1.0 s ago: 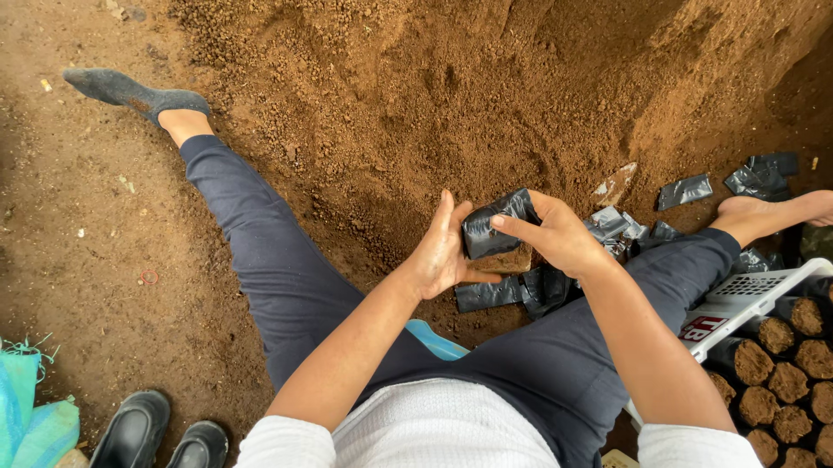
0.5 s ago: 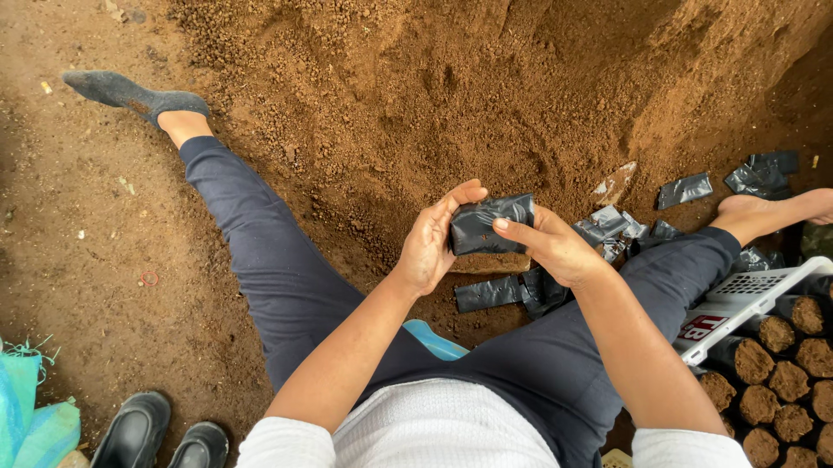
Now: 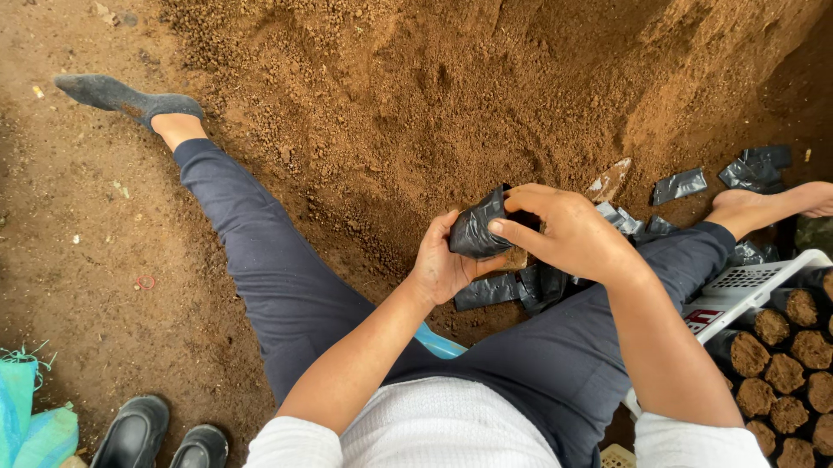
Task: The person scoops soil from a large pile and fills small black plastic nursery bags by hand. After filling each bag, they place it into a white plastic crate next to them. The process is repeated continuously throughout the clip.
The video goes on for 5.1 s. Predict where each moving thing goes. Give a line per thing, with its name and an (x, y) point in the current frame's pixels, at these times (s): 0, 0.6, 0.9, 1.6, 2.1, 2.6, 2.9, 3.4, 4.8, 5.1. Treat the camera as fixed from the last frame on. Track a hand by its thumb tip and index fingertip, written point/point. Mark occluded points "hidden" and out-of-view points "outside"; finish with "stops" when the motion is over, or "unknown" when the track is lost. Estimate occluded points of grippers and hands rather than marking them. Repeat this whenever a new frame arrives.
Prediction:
black plastic nursery bag: (484, 225) (484, 235) (511, 248) (522, 267) (470, 229) (473, 224) (473, 224) (471, 217) (474, 227) (470, 227)
left hand: (455, 208)/(494, 210) (461, 205)/(505, 231) (485, 229)/(516, 252) (484, 252)/(502, 237) (417, 158)/(424, 156) (446, 164)/(425, 156) (498, 160)/(492, 155) (467, 218)/(483, 213) (459, 230)/(452, 233) (459, 230)/(463, 214)
right hand: (496, 228)/(505, 210) (501, 247)/(503, 229) (529, 244)/(531, 231) (542, 258)/(547, 255) (457, 250)/(464, 245) (488, 157)/(496, 151) (518, 149)/(491, 156) (550, 144)/(514, 149) (500, 245)/(491, 223) (501, 249)/(506, 253)

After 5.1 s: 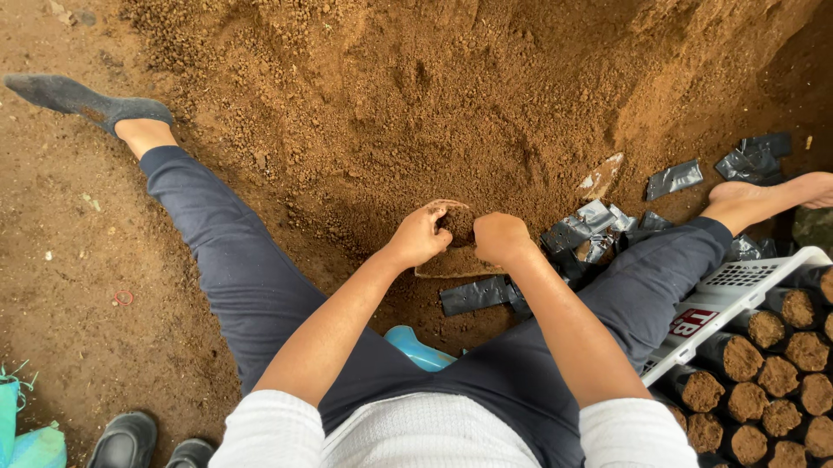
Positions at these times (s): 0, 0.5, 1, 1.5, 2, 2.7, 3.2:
left hand: (444, 234)/(447, 217) (445, 239)/(457, 208) (446, 226)/(429, 194) (441, 231)/(438, 246) (457, 241)/(468, 260) (436, 218)/(425, 231) (443, 219)/(435, 227)
right hand: (488, 252)/(494, 255) (476, 260)/(463, 230) (478, 259)/(465, 222) (458, 269)/(450, 235) (484, 258)/(468, 241) (491, 225)/(492, 227) (478, 228)/(485, 240)

